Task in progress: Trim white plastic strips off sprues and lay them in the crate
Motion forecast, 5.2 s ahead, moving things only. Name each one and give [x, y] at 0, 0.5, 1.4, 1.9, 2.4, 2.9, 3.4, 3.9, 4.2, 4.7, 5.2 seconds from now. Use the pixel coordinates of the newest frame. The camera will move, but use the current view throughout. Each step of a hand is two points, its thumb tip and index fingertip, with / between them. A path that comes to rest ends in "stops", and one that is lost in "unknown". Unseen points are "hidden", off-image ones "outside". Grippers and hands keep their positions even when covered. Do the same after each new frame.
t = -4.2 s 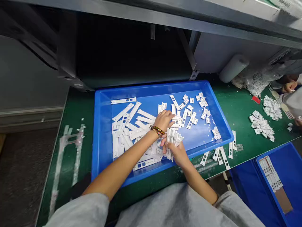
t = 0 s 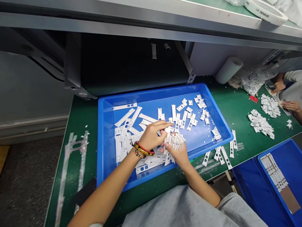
large bunch of white plastic strips: [174, 143] [176, 144] [210, 144] [198, 136] [177, 141] [179, 142] [193, 138] [193, 137] [191, 136] [175, 141] [175, 139]
white strip with holes: [184, 119] [184, 119] [184, 124] [184, 127] [170, 132] [170, 134] hidden hidden hidden hidden hidden
white strip with holes: [174, 112] [174, 112] [174, 112] [174, 112] [174, 112] [174, 112] [174, 112] [173, 116] [172, 118] [167, 133] hidden
left hand: [163, 131]/[175, 126] [164, 129]/[173, 128] [189, 117]/[188, 113] [189, 126]/[189, 115] [170, 131]/[173, 122] [165, 131]/[171, 125] [171, 122]/[175, 123] [176, 119]/[176, 116] [173, 119]/[171, 114] [166, 130]/[169, 123] [162, 131]/[167, 127]
right hand: [165, 143]/[169, 138] [168, 146]/[168, 141] [204, 139]/[208, 138] [189, 133]/[190, 129] [168, 143]/[171, 138] [171, 143]/[170, 146] [188, 133]/[189, 132] [190, 130]/[190, 127] [187, 131]/[188, 127] [168, 143]/[166, 141] [173, 142]/[170, 138]

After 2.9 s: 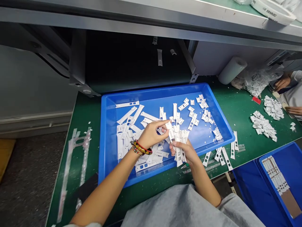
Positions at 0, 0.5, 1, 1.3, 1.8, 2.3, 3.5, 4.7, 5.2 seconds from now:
large bunch of white plastic strips: [180, 141] [194, 138] [194, 136] [193, 136] [176, 140] [176, 138] [186, 136] [178, 117] [174, 122]
white strip with holes: [175, 111] [175, 111] [174, 115] [174, 117] [169, 132] hidden hidden hidden hidden
left hand: [167, 130]/[172, 124] [173, 121]/[177, 122] [177, 119]/[178, 115] [174, 118]/[173, 113] [168, 129]/[170, 122] [163, 130]/[169, 126] [150, 128]/[154, 128] [138, 136]/[141, 126] [132, 128]/[131, 124]
right hand: [172, 142]/[171, 145] [189, 132]/[190, 131] [191, 130]/[192, 127] [189, 130]/[190, 126] [169, 142]/[167, 139] [174, 141]/[171, 137] [186, 130]/[186, 129] [173, 119]/[175, 114] [167, 124]/[168, 124]

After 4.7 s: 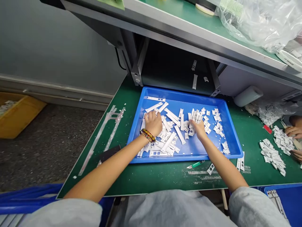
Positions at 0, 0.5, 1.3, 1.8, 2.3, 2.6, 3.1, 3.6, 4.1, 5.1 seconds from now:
large bunch of white plastic strips: [194, 120] [191, 122] [194, 122] [210, 121] [211, 121] [189, 128] [196, 130] [194, 127] [190, 129] [193, 125]
long white plastic strip: hidden hidden [193, 107] [193, 107] [198, 107] [184, 106] [168, 117] hidden hidden hidden
left hand: [161, 125]/[165, 118] [159, 117]/[158, 114] [171, 127]/[172, 124] [188, 119]/[188, 120] [184, 115]/[185, 115] [171, 117]/[169, 118] [158, 126]/[157, 124] [170, 135]/[178, 137] [173, 138]/[180, 140] [176, 142]/[180, 143]
right hand: [190, 121]/[193, 118] [186, 122]/[186, 123] [190, 123]/[190, 121] [204, 121]/[207, 121] [204, 120]/[206, 120] [189, 134]/[189, 130] [199, 137]/[197, 132] [199, 133]/[196, 128] [195, 134]/[192, 128] [197, 131]/[197, 124]

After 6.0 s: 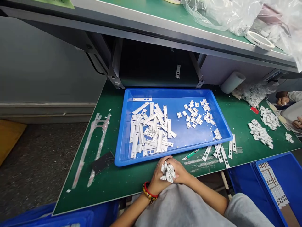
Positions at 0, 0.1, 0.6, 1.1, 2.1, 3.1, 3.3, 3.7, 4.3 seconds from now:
large bunch of white plastic strips: [168, 172] [170, 177] [167, 171] [168, 170] [191, 165] [204, 155] [203, 154] [201, 154] [197, 157]
small bunch of white plastic strips: [232, 146] [232, 146] [232, 146] [232, 146] [235, 147] [230, 141] [231, 140] [220, 145] [207, 149]
left hand: [176, 174]/[172, 158] [175, 176]/[176, 163] [173, 168]/[173, 164] [173, 169]/[174, 164] [196, 166]/[192, 162] [206, 159]/[204, 152] [205, 159]/[202, 151] [205, 157]/[203, 154] [202, 159]/[199, 156]
right hand: [165, 177]/[164, 170] [165, 177]/[165, 172] [193, 164]/[193, 160] [210, 149]/[228, 150] [234, 159]/[230, 158] [232, 146]/[234, 143] [234, 146]/[235, 145] [216, 148]/[219, 148] [206, 152]/[211, 148]

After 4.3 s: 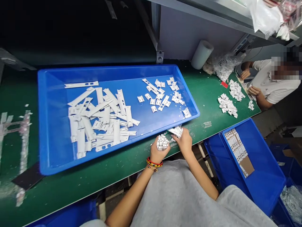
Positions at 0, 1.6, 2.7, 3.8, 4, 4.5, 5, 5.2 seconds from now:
large bunch of white plastic strips: [162, 143] [187, 147] [266, 202] [257, 172] [256, 168] [253, 168] stops
white strip with holes: hidden hidden hidden [265, 175] [261, 166] [243, 160] stops
right hand: [176, 135]/[181, 129] [188, 160]/[190, 147] [281, 210]/[264, 195] [273, 181]/[261, 173] [264, 169]/[257, 167] [244, 159]/[245, 159] [244, 161]/[243, 160] [247, 162]/[245, 160]

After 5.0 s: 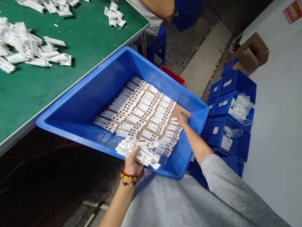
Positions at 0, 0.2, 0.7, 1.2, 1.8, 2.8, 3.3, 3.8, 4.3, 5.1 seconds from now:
large bunch of white plastic strips: [139, 153] [139, 152] [139, 152] [139, 152] [139, 151] [149, 146] stops
white strip with holes: hidden hidden hidden hidden hidden [173, 109] [179, 113] [178, 117] stops
white strip with holes: hidden hidden hidden hidden hidden hidden hidden hidden [154, 139] [180, 111]
left hand: [138, 145]/[138, 140] [138, 145]/[138, 140] [138, 145]/[138, 141] [140, 144]/[137, 140] [139, 143]/[137, 140] [151, 138]/[149, 136] [150, 138]/[149, 136] [150, 138]/[148, 136] [154, 138]/[151, 135] [152, 139]/[150, 135]
right hand: [177, 118]/[178, 116] [179, 117]/[180, 115] [176, 124]/[175, 120] [176, 124]/[175, 121] [176, 125]/[175, 122] [176, 112]/[173, 111] [184, 115]/[181, 113] [180, 119]/[180, 116] [158, 145]/[159, 141] [184, 113]/[181, 110]

